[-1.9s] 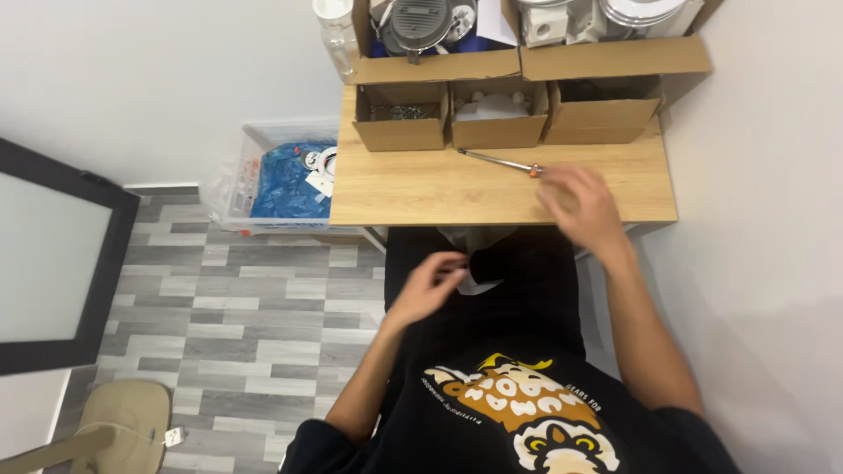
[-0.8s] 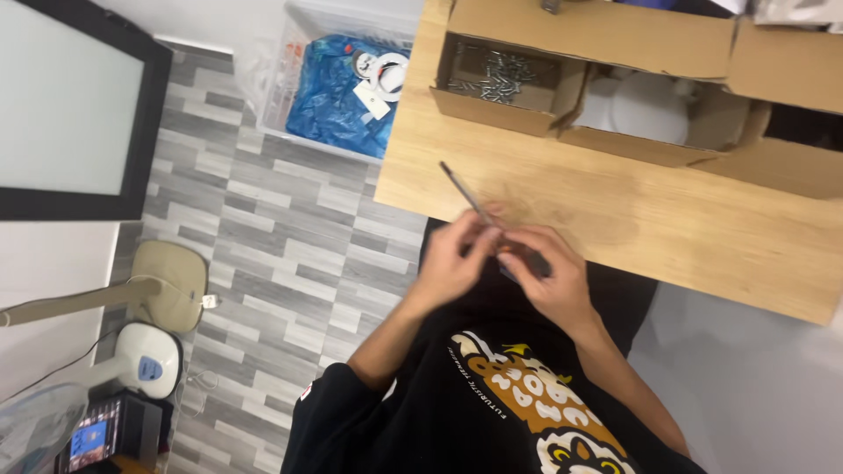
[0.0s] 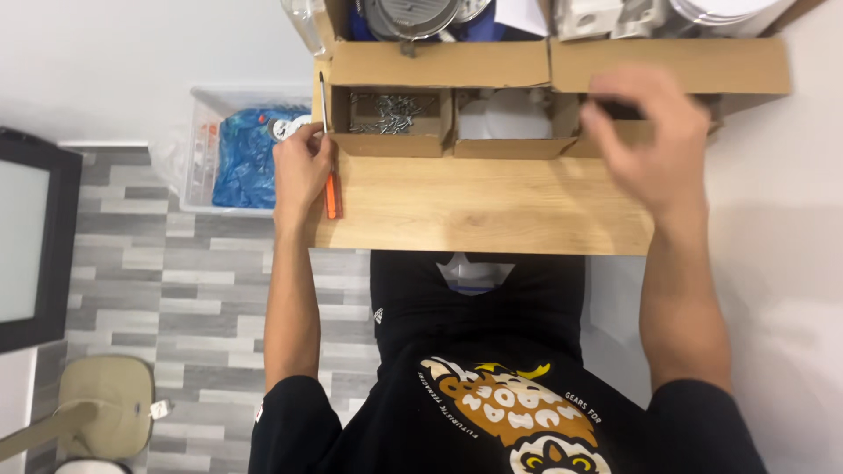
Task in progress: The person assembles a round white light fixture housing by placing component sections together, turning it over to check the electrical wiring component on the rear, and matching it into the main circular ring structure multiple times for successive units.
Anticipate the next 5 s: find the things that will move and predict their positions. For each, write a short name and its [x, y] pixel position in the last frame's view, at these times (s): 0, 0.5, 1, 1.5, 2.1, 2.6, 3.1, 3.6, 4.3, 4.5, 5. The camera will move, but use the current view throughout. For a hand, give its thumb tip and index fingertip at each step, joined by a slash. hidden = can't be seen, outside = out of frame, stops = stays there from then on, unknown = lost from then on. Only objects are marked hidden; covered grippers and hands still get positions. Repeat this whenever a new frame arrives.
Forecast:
orange-handled screwdriver: [328, 155] [336, 175] stops
white trim ring: hidden hidden outside [520, 209] [504, 216] [501, 215] [504, 217] [505, 215] [505, 215] [504, 215] [504, 224]
frosted diffuser disc: [515, 116] [515, 116] [515, 116] [515, 116] [515, 116] [515, 116] hidden hidden [525, 111] [557, 124] [522, 206]
left hand: [325, 139]/[329, 131] [329, 147]/[336, 154] [295, 147]/[291, 136] [510, 272]/[493, 225] [488, 258]/[483, 234] [487, 257]/[481, 234] [490, 255]/[481, 233] [491, 254]/[482, 232] [491, 254]/[482, 232] [491, 256]/[481, 233] [501, 248]/[491, 210]

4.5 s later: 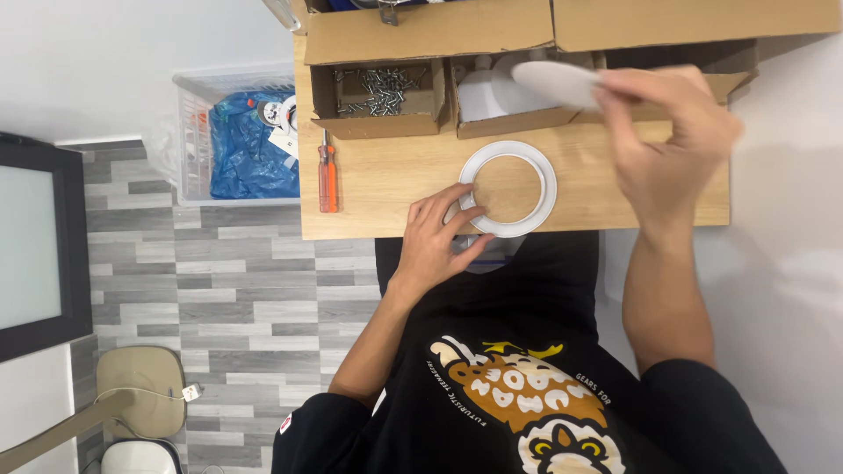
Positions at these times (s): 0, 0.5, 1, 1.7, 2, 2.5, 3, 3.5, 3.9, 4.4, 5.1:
frosted diffuser disc: [560, 86] [525, 178] [518, 188] [513, 194] stops
grey round LED housing: outside outside outside outside outside outside outside outside outside outside [208, 260]
left hand: [494, 235]/[482, 211] [504, 227]/[490, 187] [526, 230]/[514, 169] [514, 235]/[503, 171] [514, 235]/[504, 175] [514, 236]/[505, 184] [501, 228]/[499, 162] outside outside outside [189, 269]/[103, 9]
right hand: [600, 82]/[607, 80] [559, 170]/[567, 157] [547, 181]/[552, 167] [580, 161]/[576, 155] [582, 161]/[577, 155] [579, 162]/[576, 157] [577, 163]/[576, 157] [578, 165]/[575, 160] [577, 165]/[574, 162] [577, 167]/[573, 164] [571, 174]/[570, 169]

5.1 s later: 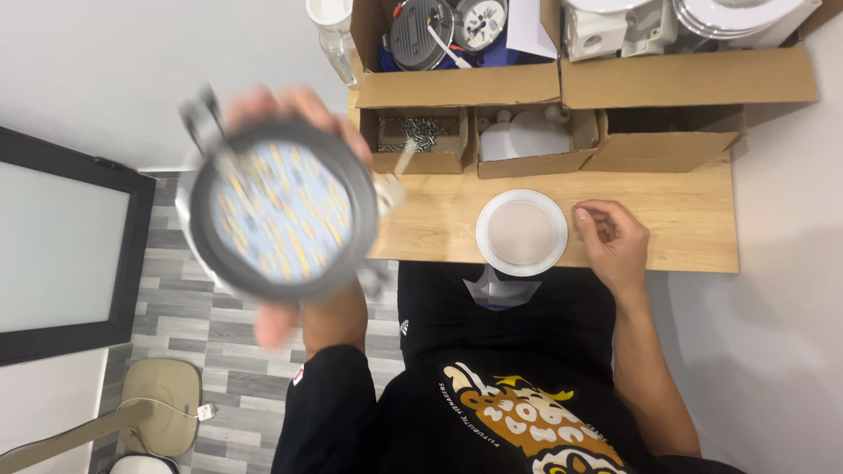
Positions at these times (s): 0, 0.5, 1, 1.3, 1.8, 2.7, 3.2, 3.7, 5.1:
white trim ring: [522, 233] [522, 233] [522, 233] [522, 233] [522, 233] [525, 221] stops
grey round LED housing: [281, 211] [448, 297] [510, 278] [530, 248] [531, 222] stops
left hand: [259, 230]/[240, 53] [469, 382]/[417, 237] [511, 307]/[474, 239] [508, 268]/[500, 224] [507, 234]/[507, 197] [508, 235]/[509, 196] [509, 233]/[509, 197] [508, 234]/[509, 198] [541, 252]/[556, 193]
right hand: [580, 210]/[579, 206] [517, 348]/[531, 305] [535, 295]/[550, 274] [563, 239]/[570, 220] [546, 228]/[553, 199] [541, 230]/[548, 201] [542, 230]/[548, 202] [541, 231]/[548, 204] [551, 225]/[574, 189]

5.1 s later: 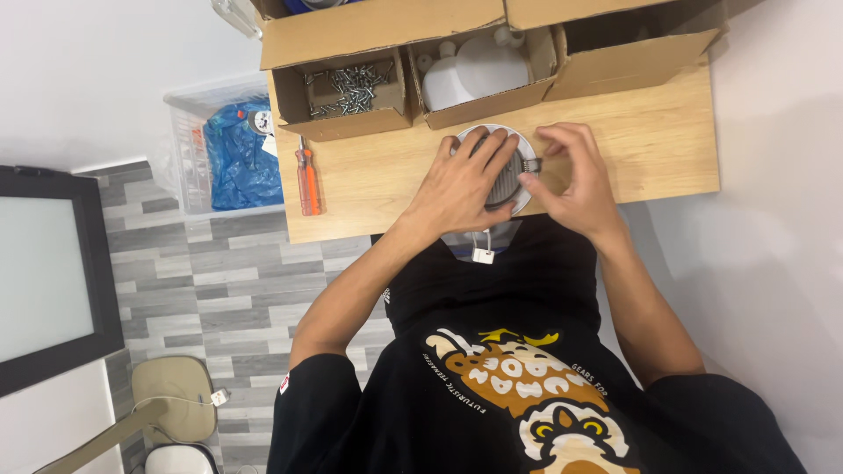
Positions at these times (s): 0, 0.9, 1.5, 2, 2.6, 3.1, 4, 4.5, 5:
white trim ring: [495, 171] [530, 221] [520, 220] [506, 221] [414, 238] [189, 261] [214, 119] [239, 141] [228, 135]
frosted diffuser disc: hidden hidden hidden hidden hidden [187, 264] [212, 119] [238, 140] [228, 135]
grey round LED housing: [498, 171] [505, 228] [501, 225] [489, 224] [396, 242] [303, 178] [233, 131] hidden hidden
left hand: [511, 205]/[518, 138] [527, 262]/[525, 175] [505, 253]/[506, 174] [498, 252]/[487, 173] [422, 292]/[391, 212] [147, 309]/[150, 259] [215, 142]/[221, 133] [248, 148]/[246, 148] [180, 110]/[182, 117]
right hand: [516, 177]/[537, 131] [514, 295]/[552, 156] [509, 289]/[532, 155] [510, 262]/[504, 151] [464, 275]/[459, 176] [462, 209]/[465, 150] [449, 196]/[457, 161] [449, 202]/[458, 172] [441, 199]/[449, 168]

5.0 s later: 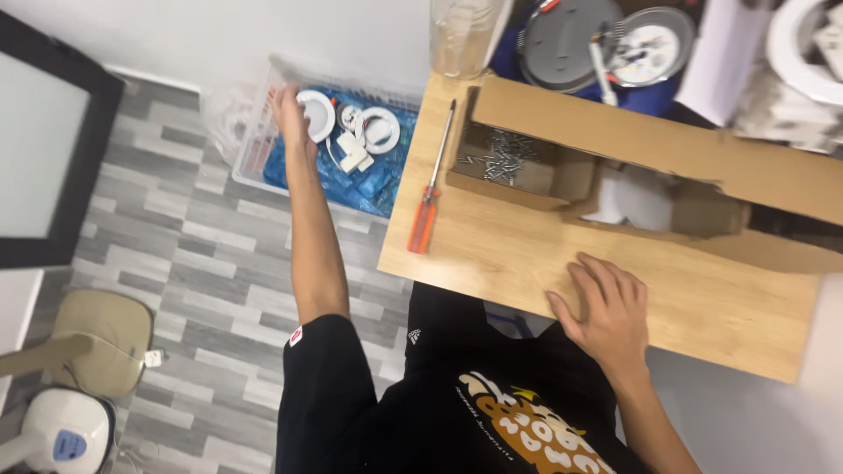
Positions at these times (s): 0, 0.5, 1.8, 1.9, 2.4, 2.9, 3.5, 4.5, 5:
white trim ring: hidden outside [805, 50] [806, 90] [588, 310] [607, 303] [603, 291] [622, 301] [608, 290]
frosted diffuser disc: [641, 200] [641, 200] [641, 200] [641, 200] [641, 200] [662, 201] [692, 203] [611, 287] [601, 286]
left hand: [296, 82]/[288, 86] [716, 63]/[744, 34] [750, 9]/outside [704, 89]/[720, 42] [540, 291]/[548, 284] [568, 286]/[569, 256] [560, 275]/[557, 256] [622, 338]/[638, 273] [598, 325]/[612, 265]
right hand: [549, 292]/[572, 269] [561, 298]/[584, 277] [565, 296]/[582, 277] [572, 299]/[586, 279] [699, 267]/[690, 229] [607, 209]/[625, 209] [743, 219]/[730, 214] [639, 291]/[651, 278] [698, 282]/[704, 260]

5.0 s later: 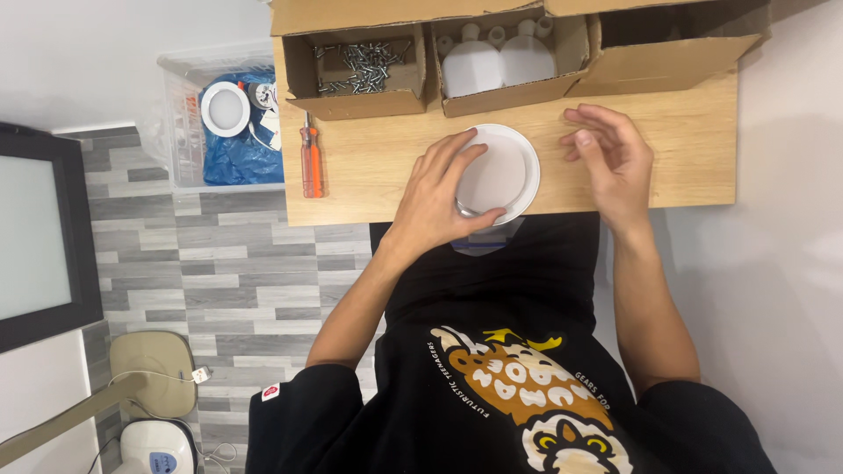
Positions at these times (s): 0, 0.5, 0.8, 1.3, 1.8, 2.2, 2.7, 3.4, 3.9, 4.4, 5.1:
grey round LED housing: hidden hidden hidden hidden hidden outside outside [438, 79] [496, 191] [498, 180] [489, 180]
left hand: [501, 213]/[486, 147] [502, 214]/[488, 150] [502, 214]/[489, 153] [430, 115]/[413, 59] outside outside outside [479, 136]/outside [512, 235]/[513, 140] [495, 210]/[481, 138] [479, 193]/[478, 142]
right hand: [578, 133]/[579, 107] [597, 128]/[592, 110] [596, 128]/[591, 111] [590, 132]/[589, 120] [585, 132]/[584, 120] [582, 137]/[580, 124] [578, 142]/[576, 128] [582, 144]/[579, 132] [525, 185]/[533, 135] [543, 160]/[533, 135] [507, 179]/[512, 140]

